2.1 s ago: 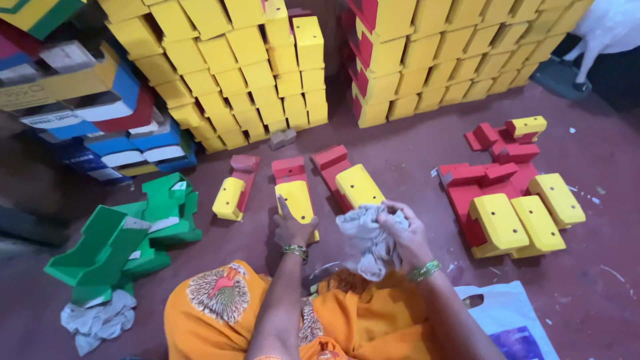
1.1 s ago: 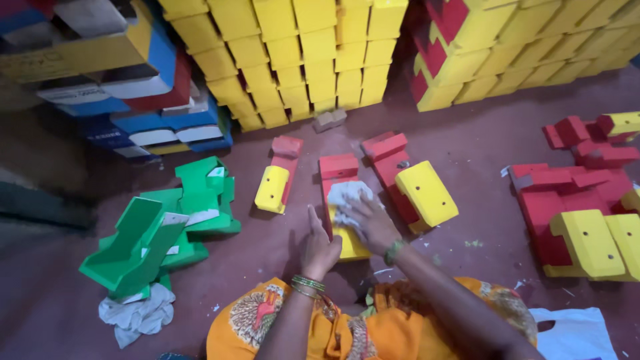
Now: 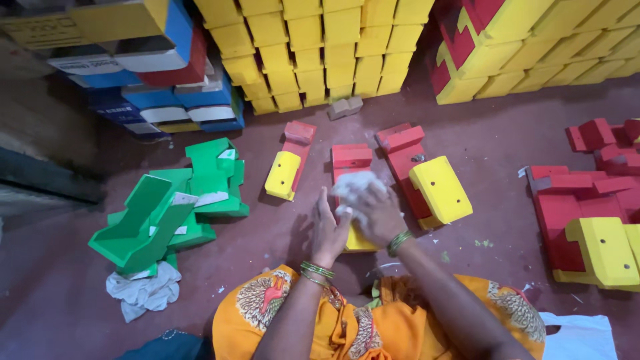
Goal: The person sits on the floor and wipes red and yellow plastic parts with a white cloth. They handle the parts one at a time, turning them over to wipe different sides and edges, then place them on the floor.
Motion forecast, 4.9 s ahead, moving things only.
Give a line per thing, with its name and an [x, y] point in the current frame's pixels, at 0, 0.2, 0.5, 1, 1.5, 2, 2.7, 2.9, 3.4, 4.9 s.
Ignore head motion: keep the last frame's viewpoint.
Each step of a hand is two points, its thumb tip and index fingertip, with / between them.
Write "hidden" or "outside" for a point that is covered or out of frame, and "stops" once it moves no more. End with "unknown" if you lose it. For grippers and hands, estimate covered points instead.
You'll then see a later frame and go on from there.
white wiping cloth: [355, 190] [399, 192] [367, 202] [390, 190] [386, 212] [358, 199] [347, 194] [350, 240] [447, 217] [362, 230]
left hand: [348, 210]/[320, 188] [343, 205]/[315, 185] [341, 205]/[314, 186] [345, 207]/[318, 187] [346, 207]/[320, 184] [338, 199]/[313, 176] [335, 198]/[308, 175] [333, 194]/[307, 173] [335, 193]/[310, 172] [348, 220]/[356, 207]
right hand: [362, 221]/[350, 202] [392, 199]/[391, 181] [347, 243]/[345, 223] [394, 200]/[395, 192] [379, 221]/[376, 223] [363, 225]/[362, 198] [318, 229]/[313, 218] [325, 265]/[317, 254] [402, 231]/[411, 233] [376, 219]/[366, 198]

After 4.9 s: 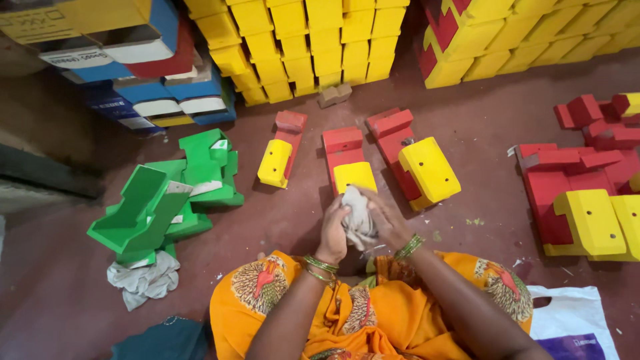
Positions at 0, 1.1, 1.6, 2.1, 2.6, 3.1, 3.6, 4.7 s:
red and yellow toy vehicle body: [350, 174] [356, 179] [356, 177] [348, 191] [335, 202] [339, 205] stops
white wiping cloth: [357, 216] [342, 164] [372, 169] [371, 204] [388, 176] [359, 172] [378, 189] [351, 188]
left hand: [343, 207]/[352, 195] [329, 200]/[320, 178] [333, 199]/[324, 176] [347, 204]/[340, 182] [339, 232]/[316, 185] [329, 226]/[330, 183] stops
right hand: [371, 205]/[361, 185] [346, 183]/[333, 176] [378, 186]/[361, 179] [372, 217]/[370, 202] [397, 183]/[405, 168] [371, 191]/[365, 169] [366, 212]/[365, 202] [355, 213]/[345, 201]

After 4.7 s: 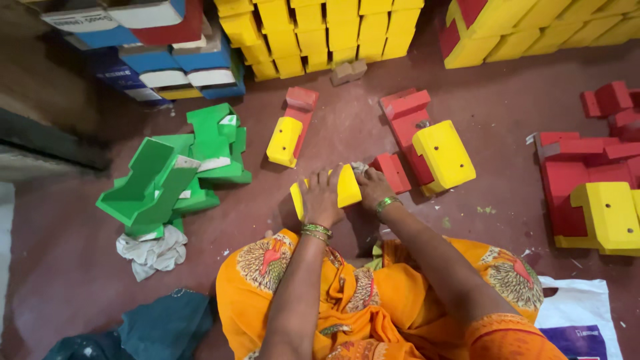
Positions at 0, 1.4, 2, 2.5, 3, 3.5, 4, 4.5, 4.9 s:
red and yellow toy vehicle body: [349, 185] [352, 186] [349, 186] [347, 186] [348, 187] [341, 189] [325, 184] stops
white wiping cloth: [359, 170] [420, 143] [393, 173] [397, 197] [397, 205] [384, 184] [381, 154] [393, 172] [393, 192]
left hand: [339, 210]/[338, 164] [340, 207]/[340, 161] [336, 210]/[337, 164] [336, 208]/[336, 164] [338, 207]/[338, 164] [329, 208]/[332, 164] [316, 205]/[312, 161] stops
right hand: [361, 196]/[351, 184] [418, 164]/[417, 143] [392, 173]/[392, 158] [400, 195]/[393, 181] [397, 202]/[389, 187] [392, 196]/[386, 179] [380, 167]/[389, 140] [401, 185]/[398, 176] [394, 185]/[391, 175]

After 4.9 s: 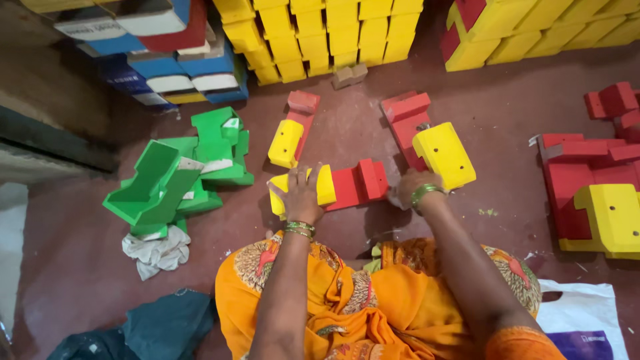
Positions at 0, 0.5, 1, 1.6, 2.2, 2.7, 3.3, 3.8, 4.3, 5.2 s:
white wiping cloth: [396, 195] [394, 200] [396, 211] [396, 203] [390, 196] [382, 198] [391, 200] [390, 167] [403, 177] [361, 230]
left hand: [323, 209]/[318, 164] [320, 208]/[319, 164] [325, 208]/[319, 164] [322, 208]/[320, 163] [324, 208]/[320, 163] [323, 210]/[320, 164] [322, 206]/[320, 163] [326, 206]/[320, 161] [331, 198]/[324, 157] [331, 203]/[330, 160]
right hand: [397, 188]/[394, 178] [388, 186]/[395, 179] [394, 203]/[393, 198] [389, 193]/[393, 189] [395, 191]/[393, 188] [396, 186]/[379, 185] [403, 206]/[393, 197] [389, 186]/[382, 172] [398, 192]/[400, 174] [366, 243]/[366, 232]

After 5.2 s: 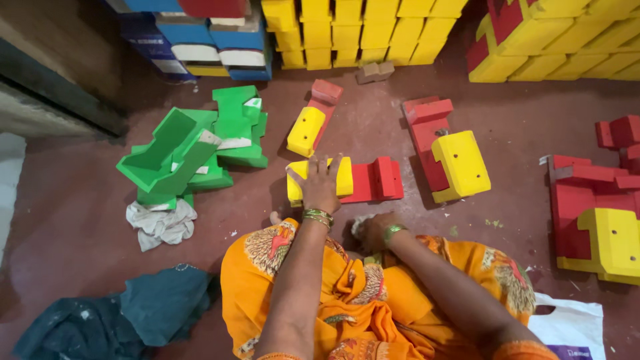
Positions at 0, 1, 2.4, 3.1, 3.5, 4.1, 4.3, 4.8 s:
red and yellow toy vehicle body: [345, 180] [345, 181] [340, 178] [351, 169] stops
white wiping cloth: [360, 228] [363, 238] [358, 199] [391, 195] [382, 181] [375, 191] [366, 194] [369, 189]
left hand: [334, 198]/[339, 154] [333, 200]/[337, 155] [332, 197]/[333, 153] [355, 203]/[321, 159] [362, 197]/[327, 160] stops
right hand: [364, 241]/[364, 231] [361, 232]/[359, 228] [348, 222]/[338, 215] [399, 182]/[398, 178] [358, 202]/[361, 177] [380, 219]/[375, 200] [361, 225]/[358, 203] [364, 212]/[368, 188]

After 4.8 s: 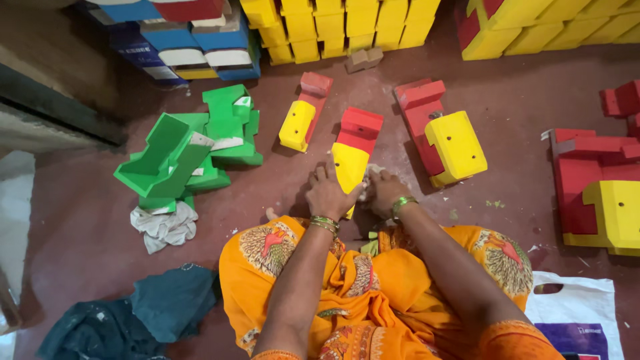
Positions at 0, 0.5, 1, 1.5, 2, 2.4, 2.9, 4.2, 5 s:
red and yellow toy vehicle body: [352, 160] [352, 159] [350, 159] [355, 166] [354, 168] [353, 173] [356, 177] [356, 151] [350, 153]
white wiping cloth: [371, 178] [375, 179] [373, 194] [414, 149] [398, 165] [398, 162] [412, 160] [394, 133] [378, 141]
left hand: [363, 187]/[327, 152] [363, 186]/[326, 152] [356, 193]/[332, 146] [334, 172]/[289, 139] [319, 157]/[305, 149] [301, 155]/[295, 160] [320, 162]/[309, 156] [350, 130]/[343, 100] [364, 124]/[341, 96]
right hand: [368, 202]/[371, 178] [372, 199]/[376, 183] [378, 206]/[380, 191] [410, 166]/[426, 138] [388, 180]/[410, 158] [388, 178]/[404, 161] [409, 170]/[419, 152] [393, 156]/[401, 130] [372, 161]/[380, 137]

